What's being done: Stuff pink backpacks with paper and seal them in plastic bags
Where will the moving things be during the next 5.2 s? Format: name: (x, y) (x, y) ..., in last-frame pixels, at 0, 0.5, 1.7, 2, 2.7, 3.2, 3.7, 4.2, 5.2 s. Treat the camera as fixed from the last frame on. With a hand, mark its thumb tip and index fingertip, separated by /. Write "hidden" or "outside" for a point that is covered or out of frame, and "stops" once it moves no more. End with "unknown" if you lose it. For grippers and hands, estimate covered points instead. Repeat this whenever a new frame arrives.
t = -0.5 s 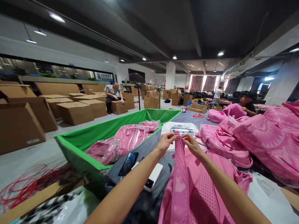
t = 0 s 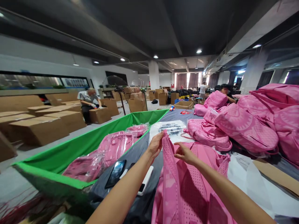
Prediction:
pink backpack: (192, 187) (191, 185) (191, 176) (192, 180) (191, 188) (189, 180) (190, 200) (195, 221) (191, 188)
right hand: (174, 155)/(172, 149) (177, 157)/(174, 158) (214, 160)/(215, 160) (227, 154)/(230, 152) (202, 147)/(206, 147) (199, 153)/(198, 146) (199, 155)/(199, 148) (204, 173)/(201, 168) (204, 154)/(201, 149)

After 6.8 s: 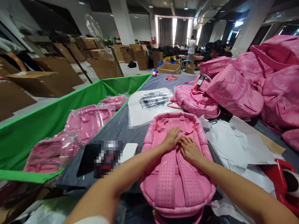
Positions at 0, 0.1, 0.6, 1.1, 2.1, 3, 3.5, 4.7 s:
pink backpack: (177, 163) (177, 161) (178, 163) (178, 161) (169, 142) (166, 138) (172, 155) (176, 157)
clear plastic bag: hidden hidden hidden hidden (148, 106) (149, 106) (175, 123) (177, 131)
left hand: (180, 136)/(182, 135) (188, 166)/(186, 170) (183, 169)/(183, 166) (175, 152)/(174, 139) (178, 147)/(176, 132) (177, 147)/(174, 131) (173, 141)/(172, 139) (117, 150)/(121, 138)
right hand: (181, 148)/(177, 142) (180, 147)/(176, 141) (186, 142)/(181, 138) (172, 203)/(171, 199) (158, 111)/(158, 112) (161, 94)/(162, 96) (188, 147)/(189, 148) (184, 155)/(186, 156)

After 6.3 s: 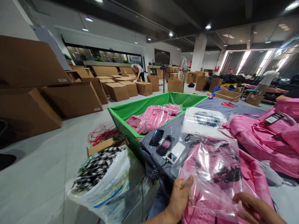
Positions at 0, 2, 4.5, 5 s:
clear plastic bag: (210, 171) (231, 134) (221, 184) (221, 184)
left hand: (191, 176)/(187, 200) (200, 138)/(202, 139) (161, 154)/(163, 149) (162, 151)/(166, 144)
right hand: (236, 201)/(237, 203) (276, 174)/(262, 169) unknown

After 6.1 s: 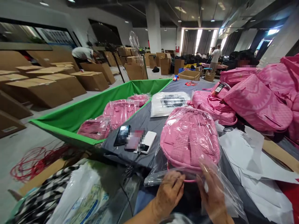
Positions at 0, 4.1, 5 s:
clear plastic bag: (189, 152) (191, 146) (185, 152)
left hand: (180, 181)/(184, 173) (152, 181)/(159, 175) (189, 204)/(192, 191)
right hand: (199, 180)/(198, 167) (187, 167)/(181, 160) (203, 205)/(217, 188)

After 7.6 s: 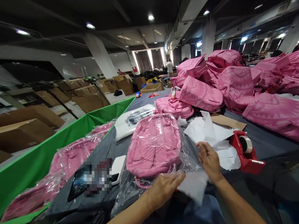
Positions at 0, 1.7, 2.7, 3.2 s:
clear plastic bag: (153, 159) (161, 160) (160, 172) (159, 170)
left hand: (179, 181)/(187, 175) (177, 187)/(177, 173) outside (117, 210)/(124, 212)
right hand: (198, 145)/(192, 146) (212, 181)/(220, 189) (217, 189)/(227, 195) (204, 177)/(209, 181)

